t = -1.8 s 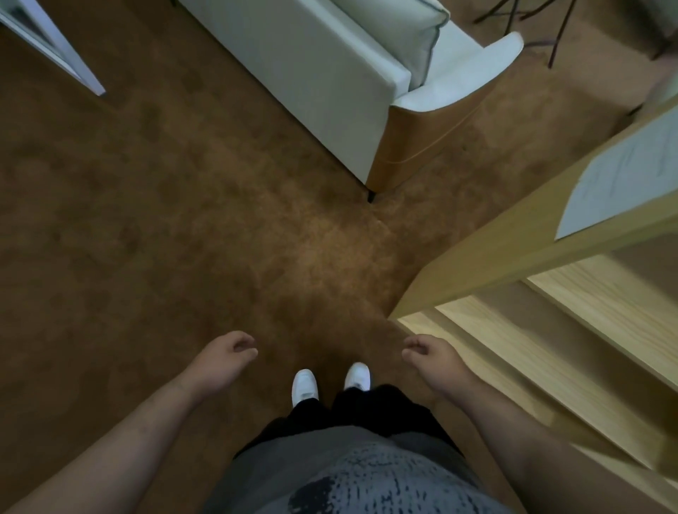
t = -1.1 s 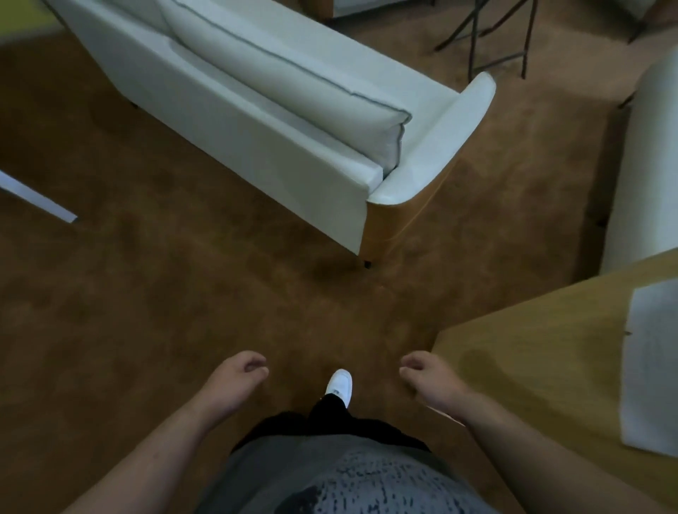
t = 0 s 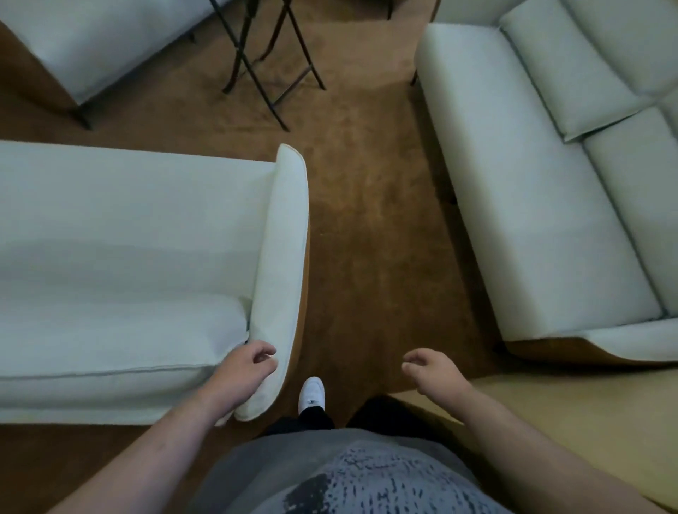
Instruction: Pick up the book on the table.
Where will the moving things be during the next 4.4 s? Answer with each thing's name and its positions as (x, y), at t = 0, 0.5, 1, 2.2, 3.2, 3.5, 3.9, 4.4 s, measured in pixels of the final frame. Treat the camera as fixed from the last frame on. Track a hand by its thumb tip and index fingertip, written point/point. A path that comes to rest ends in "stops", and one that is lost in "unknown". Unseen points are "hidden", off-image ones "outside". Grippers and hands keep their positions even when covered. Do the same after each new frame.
left hand: (273, 360)/(276, 351) (312, 243)/(313, 240) (336, 141)/(335, 144) outside outside outside outside outside
right hand: (402, 363)/(400, 354) (422, 256)/(419, 257) (444, 161)/(441, 165) (396, 1)/(394, 10) outside outside outside outside

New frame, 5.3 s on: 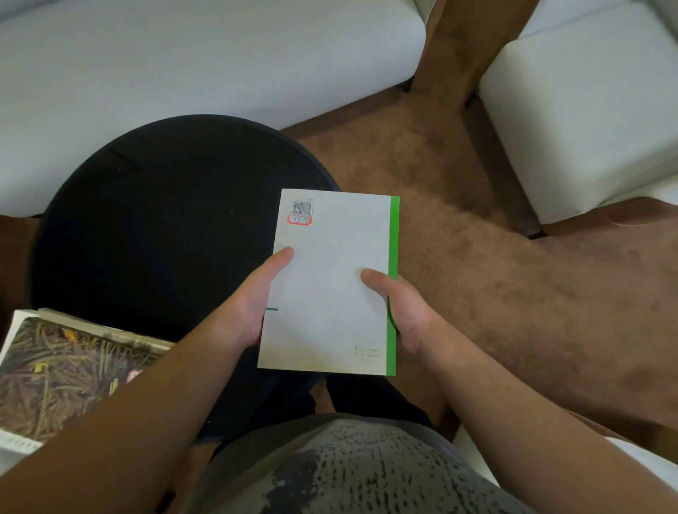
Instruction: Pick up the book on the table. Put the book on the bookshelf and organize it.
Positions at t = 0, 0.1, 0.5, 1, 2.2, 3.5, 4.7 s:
stack of books with a white and green cover: (332, 281) (327, 283) (262, 340) outside outside outside outside
left hand: (294, 254)/(309, 265) (284, 259)/(302, 268) (190, 335)/(224, 324) outside outside outside outside
right hand: (362, 272)/(349, 272) (357, 274)/(343, 272) (285, 328)/(274, 318) outside outside outside outside

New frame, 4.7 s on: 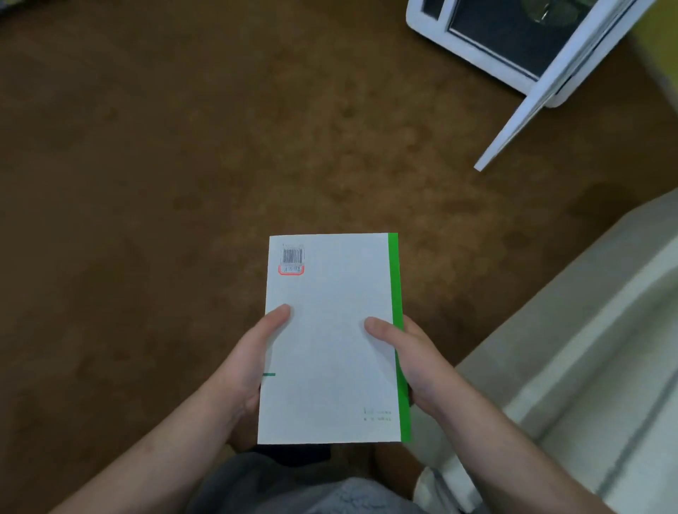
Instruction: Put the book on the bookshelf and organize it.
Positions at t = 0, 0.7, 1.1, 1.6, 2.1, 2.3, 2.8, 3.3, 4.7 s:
stack of books with a white and green cover: (333, 336) (203, 184) (137, 148) outside outside outside outside outside outside
left hand: (287, 311)/(314, 315) (149, 177)/(180, 174) (77, 151)/(107, 145) outside outside outside outside outside outside
right hand: (365, 325)/(359, 312) (223, 165)/(221, 166) (144, 119)/(149, 137) outside/(2, 185) outside outside outside outside outside

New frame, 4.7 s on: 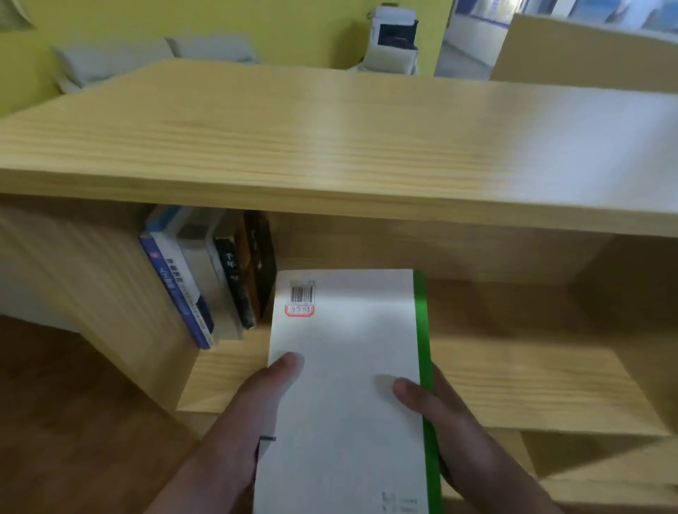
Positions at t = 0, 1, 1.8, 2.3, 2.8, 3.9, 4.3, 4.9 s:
stack of books with a white and green cover: (349, 392) (361, 287) (294, 285) (275, 271) (284, 260) (278, 260) (276, 261) (282, 272)
left hand: (291, 352)/(314, 345) (321, 271)/(303, 263) (306, 348)/(293, 322) (277, 318)/(255, 308) (263, 315)/(260, 301) (280, 318)/(233, 292) (264, 331)/(237, 291) (239, 413)/(244, 409)
right hand: (391, 399)/(379, 351) (342, 334)/(398, 277) (308, 353)/(321, 290) (303, 319)/(306, 287) (281, 337)/(313, 276) (300, 315)/(314, 251) (296, 307)/(304, 261) (330, 388)/(335, 383)

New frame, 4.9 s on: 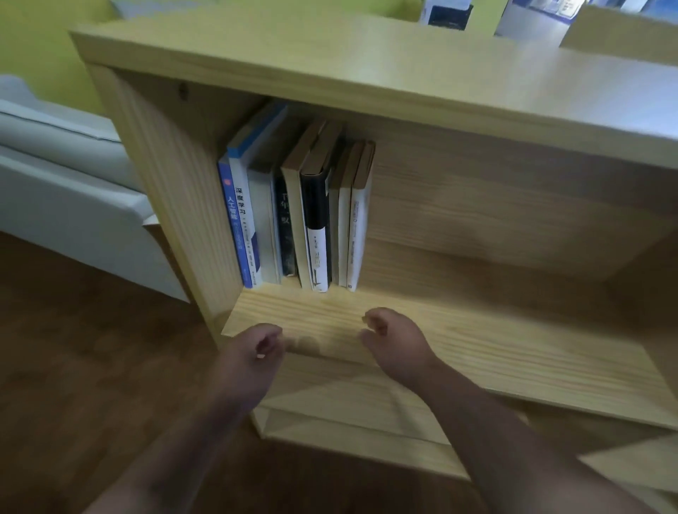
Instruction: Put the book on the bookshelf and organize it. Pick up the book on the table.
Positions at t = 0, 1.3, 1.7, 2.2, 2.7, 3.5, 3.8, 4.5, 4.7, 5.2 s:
left hand: (281, 342)/(286, 340) outside outside outside outside (52, 225)/(62, 229) (85, 196)/(93, 201) (184, 176)/(186, 179) (205, 167)/(207, 171) (251, 138)/(253, 142)
right hand: (364, 336)/(367, 333) outside outside outside/(122, 509) (112, 385)/(126, 386) (174, 275)/(184, 281) (179, 241)/(186, 246) (261, 202)/(264, 209) (281, 194)/(285, 202) (308, 163)/(311, 169)

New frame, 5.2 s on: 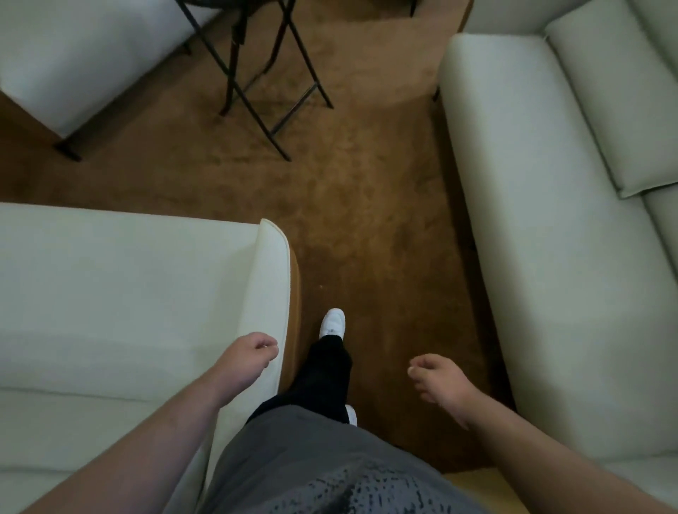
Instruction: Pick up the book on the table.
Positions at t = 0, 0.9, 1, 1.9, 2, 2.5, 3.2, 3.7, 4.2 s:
left hand: (273, 345)/(278, 345) (277, 179)/(283, 181) (285, 165)/(291, 167) (286, 42)/(289, 43) (276, 28)/(279, 31) outside outside outside outside
right hand: (411, 370)/(410, 361) (422, 171)/(420, 170) (426, 150)/(424, 153) (406, 39)/(406, 46) (391, 22)/(391, 29) outside outside outside outside

